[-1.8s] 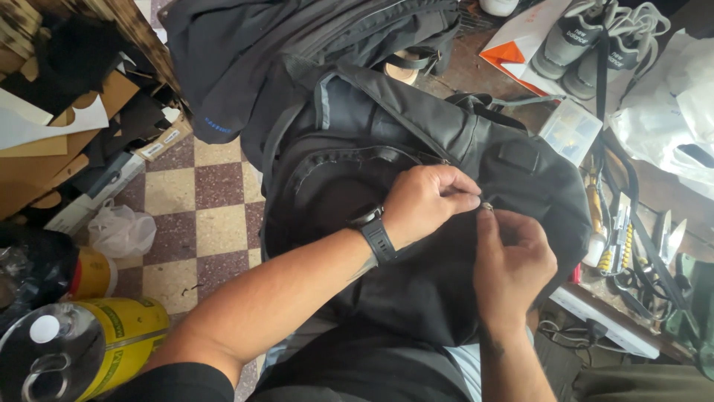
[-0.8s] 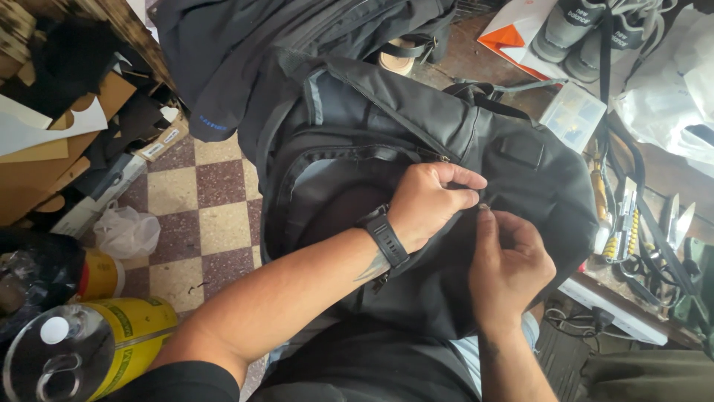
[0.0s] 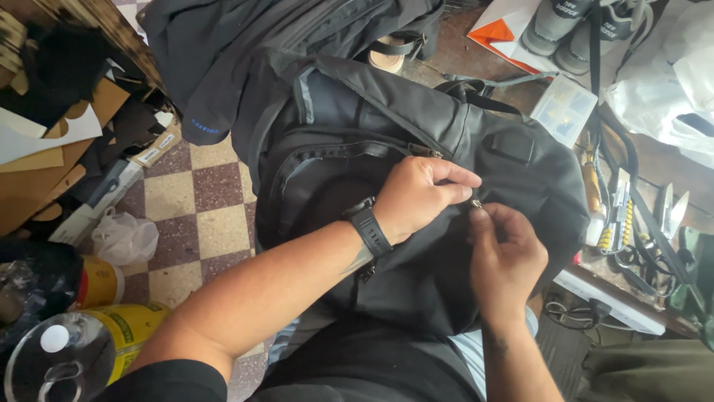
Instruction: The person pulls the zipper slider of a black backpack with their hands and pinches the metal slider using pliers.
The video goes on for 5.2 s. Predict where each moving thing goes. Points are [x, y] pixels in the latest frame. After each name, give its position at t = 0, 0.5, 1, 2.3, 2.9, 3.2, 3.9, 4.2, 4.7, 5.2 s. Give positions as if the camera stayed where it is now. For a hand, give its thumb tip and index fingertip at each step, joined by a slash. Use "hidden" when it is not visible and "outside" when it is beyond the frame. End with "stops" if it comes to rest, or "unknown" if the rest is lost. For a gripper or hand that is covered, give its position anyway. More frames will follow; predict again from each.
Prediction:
left hand: [469, 190]/[479, 179] [473, 191]/[482, 177] [467, 193]/[480, 188] [451, 201]/[460, 184] [462, 198]/[468, 196] [461, 206]/[466, 195] [466, 194]/[478, 188] [463, 189]/[478, 187] [463, 194]/[477, 198] [466, 203]/[485, 197]
right hand: [480, 209]/[481, 211] [486, 207]/[486, 212] [482, 207]/[487, 208] [489, 204]/[493, 205] [489, 202]/[493, 203] [488, 203]/[492, 204] [490, 203]/[491, 201] [487, 203]/[489, 202] [481, 204]/[481, 201] [480, 207]/[485, 211]

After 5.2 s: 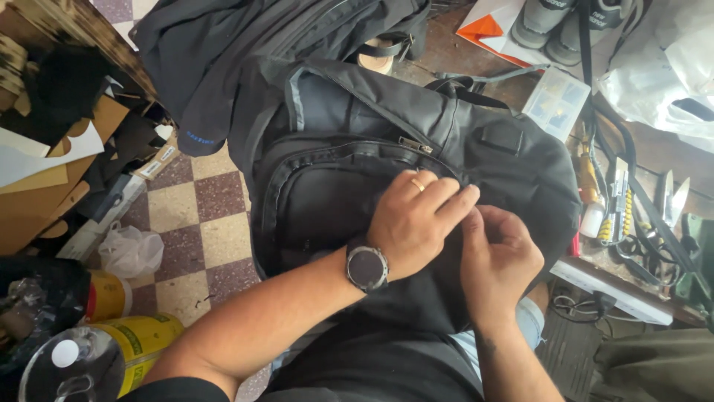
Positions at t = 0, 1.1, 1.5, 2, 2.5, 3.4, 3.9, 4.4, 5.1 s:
metal zipper slider: hidden [462, 193] [463, 189] [464, 188] [465, 192] [467, 192] [471, 185] stops
left hand: [456, 200]/[474, 193] [454, 185]/[461, 186] [455, 184]/[459, 184] [456, 181]/[449, 186] [455, 183]/[466, 179] [459, 187]/[452, 186] [459, 175]/[450, 180] [457, 167]/[452, 176] [456, 167]/[454, 178]
right hand: [471, 203]/[477, 207] [462, 207]/[476, 195] [468, 199]/[470, 186] [474, 196]/[473, 192] [468, 205]/[483, 187] [465, 196]/[472, 197] [459, 191]/[473, 189] [459, 184]/[472, 185] [461, 185]/[470, 181]

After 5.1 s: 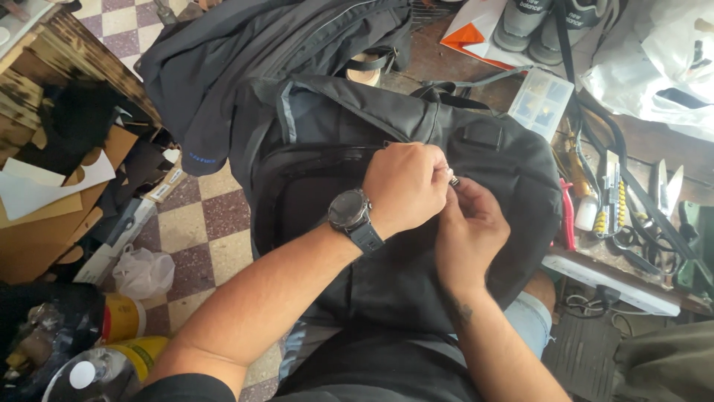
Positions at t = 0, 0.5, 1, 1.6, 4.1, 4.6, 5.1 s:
black backpack: [403, 201] [404, 201] [404, 201] [406, 200] [388, 211] [389, 205] [393, 201]
left hand: [439, 169]/[439, 179] [440, 171]/[438, 179] [442, 174]/[441, 182] [444, 185]/[436, 188] [343, 248]/[346, 241] [408, 152]/[413, 147] [426, 169]/[415, 172]
right hand: [446, 185]/[454, 180] [446, 185]/[451, 189] [452, 188]/[454, 195] [455, 195]/[458, 198] unknown

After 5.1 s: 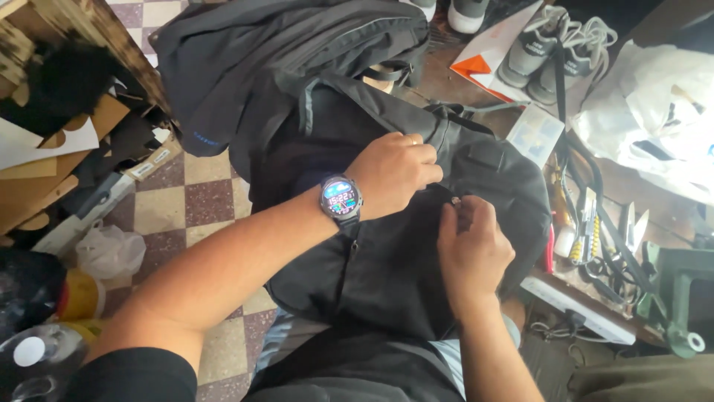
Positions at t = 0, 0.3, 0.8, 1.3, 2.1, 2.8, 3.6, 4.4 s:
left hand: [434, 181]/[423, 182] [442, 188]/[426, 192] [425, 195]/[438, 182] [447, 198]/[456, 188] [448, 188]/[451, 182] [448, 201]/[453, 196] [446, 205]/[460, 195] [446, 200]/[457, 200]
right hand: [449, 207]/[468, 202] [460, 208]/[468, 206] [465, 206]/[467, 204] [467, 206]/[468, 203] [463, 210]/[465, 211] [461, 218]/[460, 218] [469, 217]/[468, 215] [470, 211]/[470, 213]

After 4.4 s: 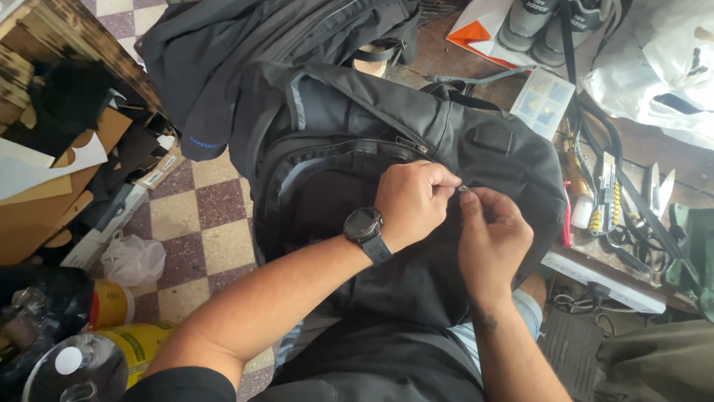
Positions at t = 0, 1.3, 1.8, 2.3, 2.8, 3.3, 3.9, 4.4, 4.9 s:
left hand: [445, 181]/[457, 181] [445, 194]/[444, 191] [449, 188]/[450, 187] [445, 180]/[458, 180] [445, 185]/[457, 191] [456, 199]/[471, 184] [453, 181]/[459, 181] [453, 184]/[450, 186] [454, 185]/[446, 183]
right hand: [471, 191]/[472, 193] [472, 197]/[471, 199] [468, 196]/[470, 196] [466, 198]/[469, 197] [462, 198]/[463, 194] [461, 205]/[462, 203] [454, 196]/[471, 183] [459, 197]/[472, 179] [462, 197]/[485, 172]

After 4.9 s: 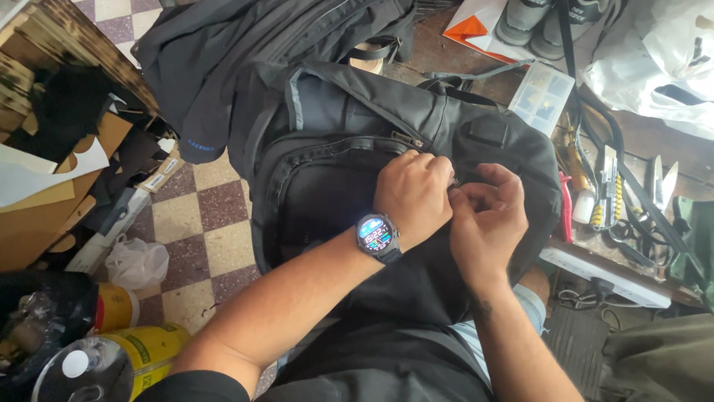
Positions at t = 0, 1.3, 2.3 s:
black backpack: [404, 193] [389, 202] [394, 200]
left hand: [451, 183]/[443, 182] [444, 180]/[446, 181] [440, 168]/[442, 171]
right hand: [459, 195]/[482, 170] [457, 189]/[457, 181] [463, 185]/[459, 185]

